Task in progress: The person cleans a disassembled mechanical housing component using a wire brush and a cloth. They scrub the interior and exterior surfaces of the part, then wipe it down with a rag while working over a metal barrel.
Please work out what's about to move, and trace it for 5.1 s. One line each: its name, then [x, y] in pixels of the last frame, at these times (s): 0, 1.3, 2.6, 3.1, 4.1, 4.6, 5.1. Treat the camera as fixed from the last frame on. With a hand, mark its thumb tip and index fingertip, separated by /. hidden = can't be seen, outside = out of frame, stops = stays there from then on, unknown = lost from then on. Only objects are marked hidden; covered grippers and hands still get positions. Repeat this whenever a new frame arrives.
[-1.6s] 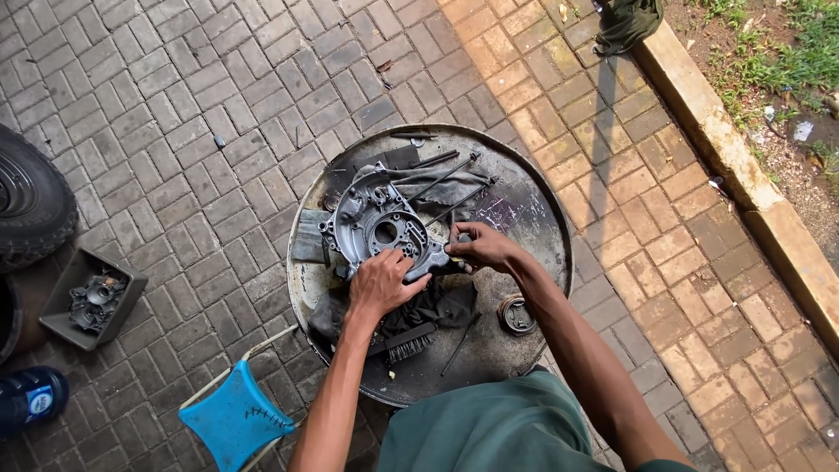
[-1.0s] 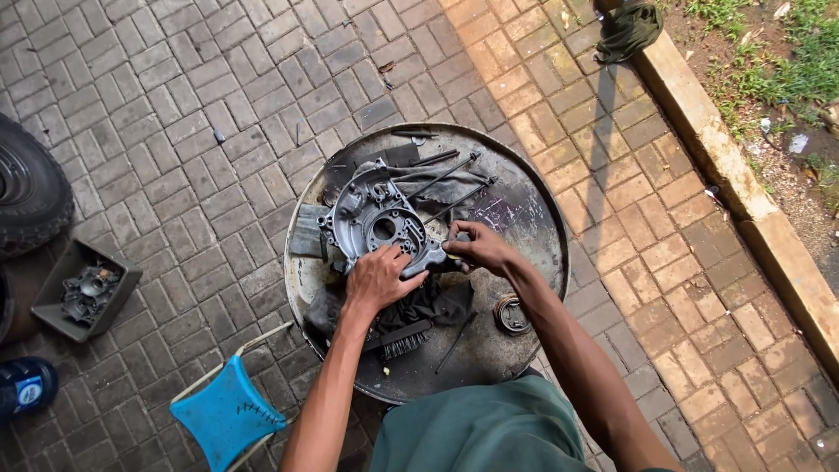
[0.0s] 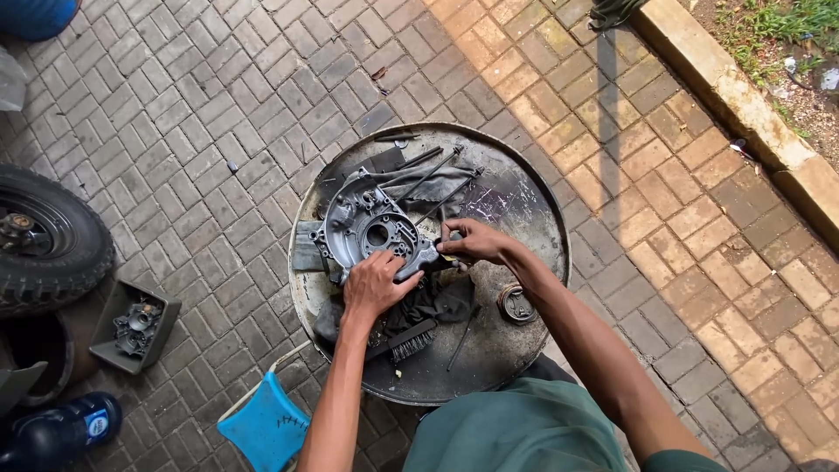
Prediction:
gray abrasive pad: [454, 244] [459, 249] [441, 259] [442, 255] [446, 250] stops
right hand: [438, 246]/[445, 244] [449, 252]/[453, 241] [440, 277]/[436, 249] [435, 258]/[432, 249] [436, 255]/[431, 242] [446, 256]/[436, 246] [445, 258]/[435, 251]

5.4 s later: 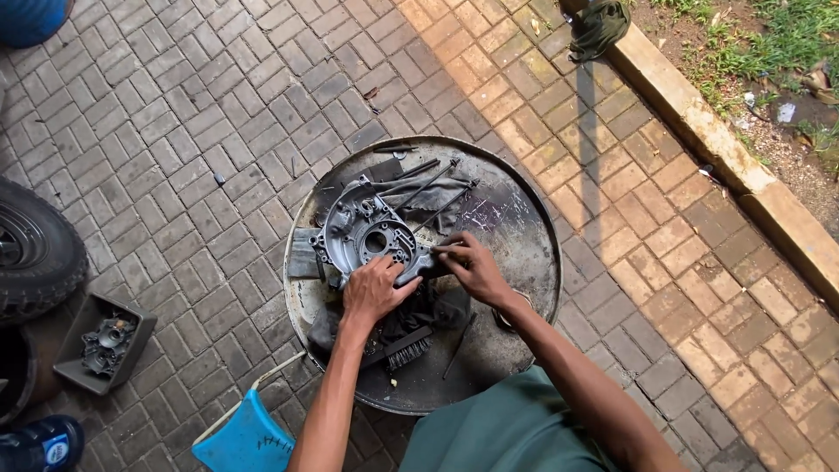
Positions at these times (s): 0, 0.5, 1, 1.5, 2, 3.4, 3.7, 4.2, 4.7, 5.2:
gray abrasive pad: [448, 246] [447, 262] [447, 261] [446, 260] [441, 253] [443, 257] [447, 259] [442, 257] [444, 259] [478, 251]
right hand: [441, 255]/[435, 250] [446, 269]/[436, 256] [447, 264]/[436, 253] [446, 268]/[436, 256] [441, 262]/[431, 251] [444, 258]/[434, 250] [448, 261]/[439, 251] [443, 262]/[434, 249] [447, 264]/[435, 251] [472, 256]/[469, 256]

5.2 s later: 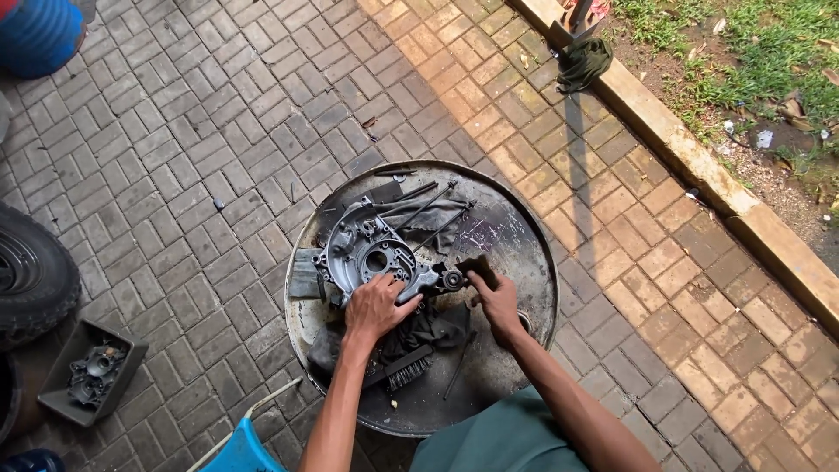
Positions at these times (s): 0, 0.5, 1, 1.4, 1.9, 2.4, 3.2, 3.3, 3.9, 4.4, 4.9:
gray abrasive pad: [477, 270] [454, 266] [450, 270] [454, 273] [448, 268] [461, 286] [444, 289] [438, 292] [445, 281] [440, 283] [453, 280]
left hand: [419, 297]/[398, 295] [419, 297]/[398, 293] [418, 297]/[398, 295] [420, 296]/[398, 293] [417, 297]/[398, 293] [420, 295]/[399, 290] [407, 308]/[398, 295] [403, 313]/[396, 294] [398, 317]/[395, 295] stops
right hand: [471, 274]/[468, 274] [447, 269]/[451, 258] [437, 270]/[444, 274] [439, 274]/[447, 278] [435, 265]/[444, 269] [443, 286]/[455, 285] [436, 272]/[441, 282] [428, 278]/[434, 287] [431, 266]/[444, 275] [425, 269]/[433, 279] [445, 263]/[450, 276]

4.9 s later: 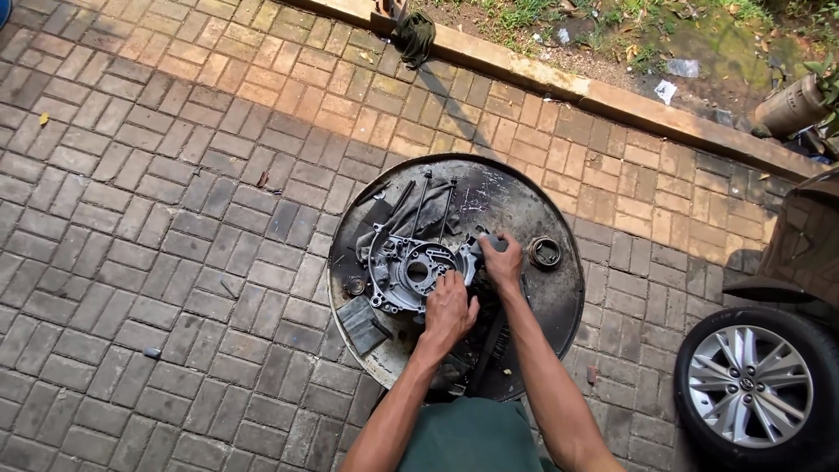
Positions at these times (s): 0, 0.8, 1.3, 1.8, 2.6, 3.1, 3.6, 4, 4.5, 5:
gray abrasive pad: [494, 243] [490, 252] [490, 251] [490, 247] [488, 249] [489, 256] [495, 246] [519, 276] [512, 271] [502, 263]
left hand: [476, 301]/[459, 282] [471, 302]/[457, 288] [471, 299]/[457, 285] [471, 298]/[457, 293] [470, 300]/[457, 288] [471, 299]/[458, 287] [467, 300]/[455, 293] [463, 320]/[459, 299] [463, 325]/[460, 307] [465, 320]/[457, 308]
right hand: [480, 234]/[488, 242] [473, 252]/[479, 252] [475, 248]/[485, 251] [473, 243]/[483, 250] [464, 243]/[477, 252] [472, 249]/[485, 260] [482, 230]/[487, 243] [503, 268]/[513, 269] [497, 280]/[499, 271] [489, 275]/[494, 271]

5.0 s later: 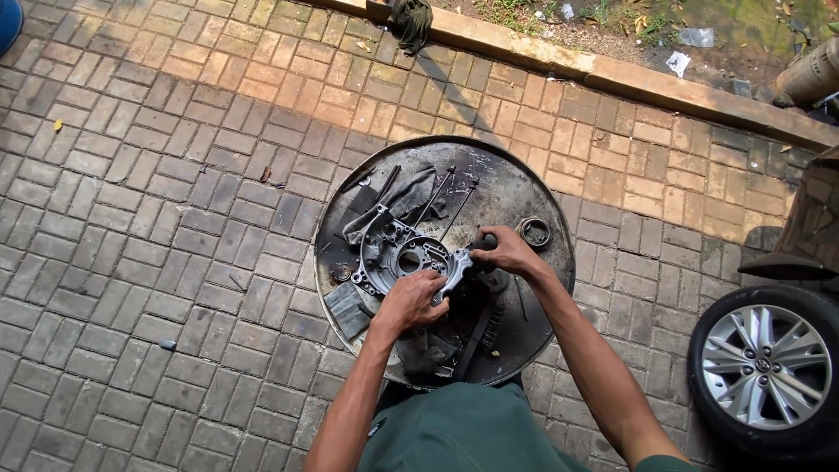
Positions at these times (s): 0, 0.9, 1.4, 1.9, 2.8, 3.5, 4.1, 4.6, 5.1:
gray abrasive pad: [482, 244] [518, 313] [422, 359] stops
dirty gray rag: [422, 353] [422, 353] [422, 353] [422, 353] [478, 330] [450, 314] [459, 301] [465, 290] [462, 291]
left hand: [447, 302]/[440, 291] [445, 280]/[438, 277] [409, 263]/[422, 275] [402, 259]/[419, 270] [411, 268]/[432, 272] [398, 262]/[421, 272] stops
right hand: [469, 256]/[476, 253] [511, 303]/[514, 308] [495, 312]/[495, 304] [514, 294]/[509, 286] [506, 340]/[507, 346] [438, 316]/[428, 301] [453, 303]/[440, 288] [461, 292]/[449, 278] [456, 296]/[444, 281]

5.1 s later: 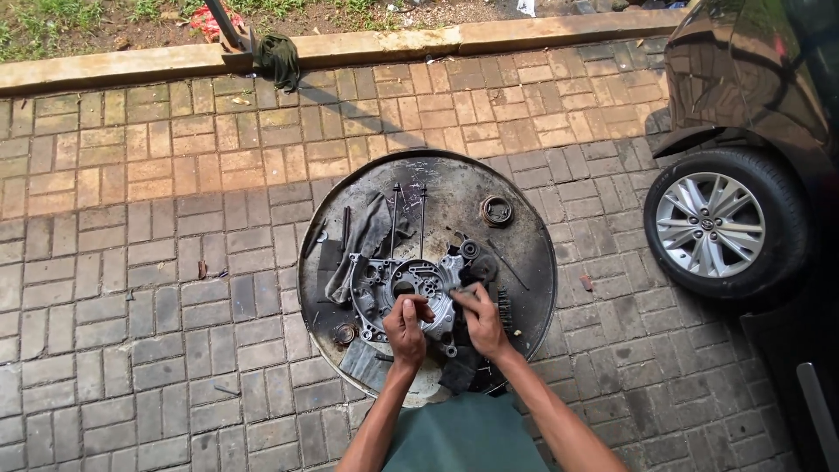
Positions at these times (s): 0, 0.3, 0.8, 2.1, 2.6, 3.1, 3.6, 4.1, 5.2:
dirty gray rag: [465, 295] [464, 299] [461, 271] [470, 266] [469, 285] [492, 296] [474, 282] [470, 263] [509, 323]
left hand: [405, 300]/[428, 305] [407, 298]/[429, 303] [406, 298]/[429, 303] [414, 295]/[434, 302] [413, 296]/[434, 302] [412, 296]/[433, 302] [415, 295]/[436, 303] [416, 294]/[436, 302] [503, 330]/[497, 333]
right hand: [463, 302]/[447, 294] [460, 306]/[445, 294] [466, 280]/[446, 268] [470, 272]/[452, 254] [471, 294]/[454, 273] [490, 279]/[493, 286] [471, 284]/[465, 271] [467, 269]/[455, 259] [516, 302]/[522, 325]

